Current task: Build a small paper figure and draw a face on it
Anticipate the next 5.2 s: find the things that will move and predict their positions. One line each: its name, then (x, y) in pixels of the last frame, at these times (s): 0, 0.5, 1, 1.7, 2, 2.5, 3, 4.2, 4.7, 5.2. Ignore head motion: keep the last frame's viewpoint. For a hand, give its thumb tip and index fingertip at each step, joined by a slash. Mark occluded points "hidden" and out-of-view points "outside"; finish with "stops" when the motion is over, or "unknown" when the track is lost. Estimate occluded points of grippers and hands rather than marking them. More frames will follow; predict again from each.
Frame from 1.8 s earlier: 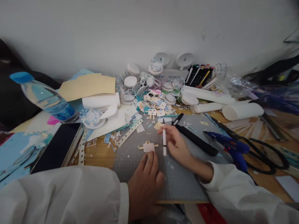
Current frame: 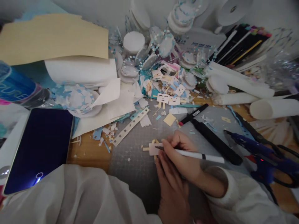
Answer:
white marker pen: (192, 155) (191, 159) (200, 152) (198, 157) (199, 154) (193, 161) (194, 160) (195, 161) (197, 144) (192, 146)
left hand: (188, 182)/(180, 162) (185, 186)/(182, 164) (184, 183)/(176, 167) (188, 184)/(180, 163) (187, 185)/(179, 166) (182, 185)/(183, 168) (183, 185)/(190, 166) (186, 191)/(187, 173) (178, 182)/(170, 178) (174, 181)/(168, 169)
right hand: (162, 140)/(174, 151) (161, 142)/(173, 154) (168, 138)/(179, 151) (165, 142)/(177, 153) (167, 141)/(179, 153) (165, 146)/(176, 157) (164, 147)/(176, 157) (165, 146)/(177, 157) (174, 130)/(181, 140) (177, 134)/(173, 134)

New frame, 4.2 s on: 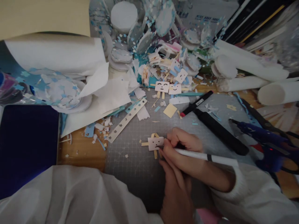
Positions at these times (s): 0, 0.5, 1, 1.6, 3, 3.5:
small paper figure: (154, 144) (153, 143) (152, 143) (177, 188) (169, 178) (161, 138)
white marker pen: (198, 156) (201, 137) (196, 139) outside hidden (226, 174)
left hand: (187, 183)/(188, 164) (179, 175)/(171, 171) (175, 174)/(168, 163) (151, 185)/(164, 168) unknown
right hand: (165, 141)/(179, 151) (175, 123)/(182, 133) (178, 127)/(173, 128) outside/(273, 185) unknown

